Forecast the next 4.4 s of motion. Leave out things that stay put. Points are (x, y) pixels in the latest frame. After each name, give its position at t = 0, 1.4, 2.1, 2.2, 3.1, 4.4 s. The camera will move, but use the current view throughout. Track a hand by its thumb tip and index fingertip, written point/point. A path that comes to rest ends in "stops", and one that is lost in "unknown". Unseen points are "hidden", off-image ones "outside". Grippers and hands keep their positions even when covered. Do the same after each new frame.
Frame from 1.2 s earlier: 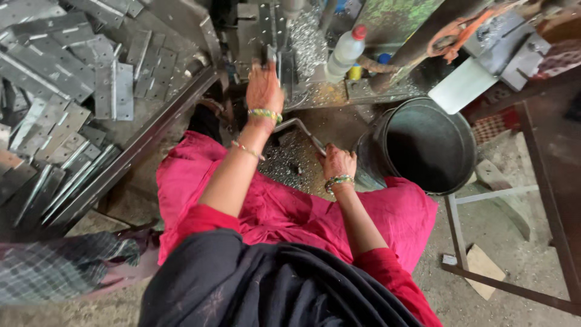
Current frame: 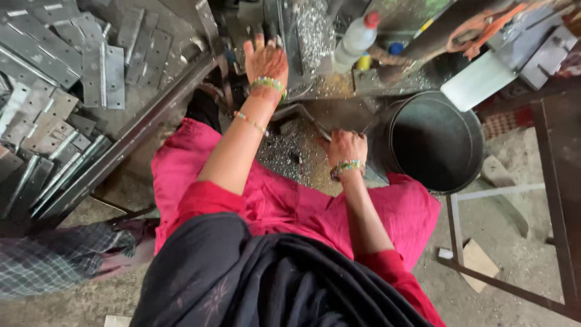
steel butt hinge: (276, 32) (280, 15) (281, 41) (282, 45) (279, 28) hidden
bent metal lever handle: (311, 122) (316, 117) (310, 126) (309, 127) (306, 123) (328, 97)
left hand: (281, 57)/(278, 52) (304, 36)/(300, 43) (287, 71)/(278, 60) (286, 73)/(276, 61) (276, 43)/(272, 38) unknown
right hand: (325, 145)/(336, 145) (319, 135)/(334, 136) (317, 146)/(328, 148) (316, 148)/(329, 147) (318, 140)/(328, 142) (417, 166)/(437, 166)

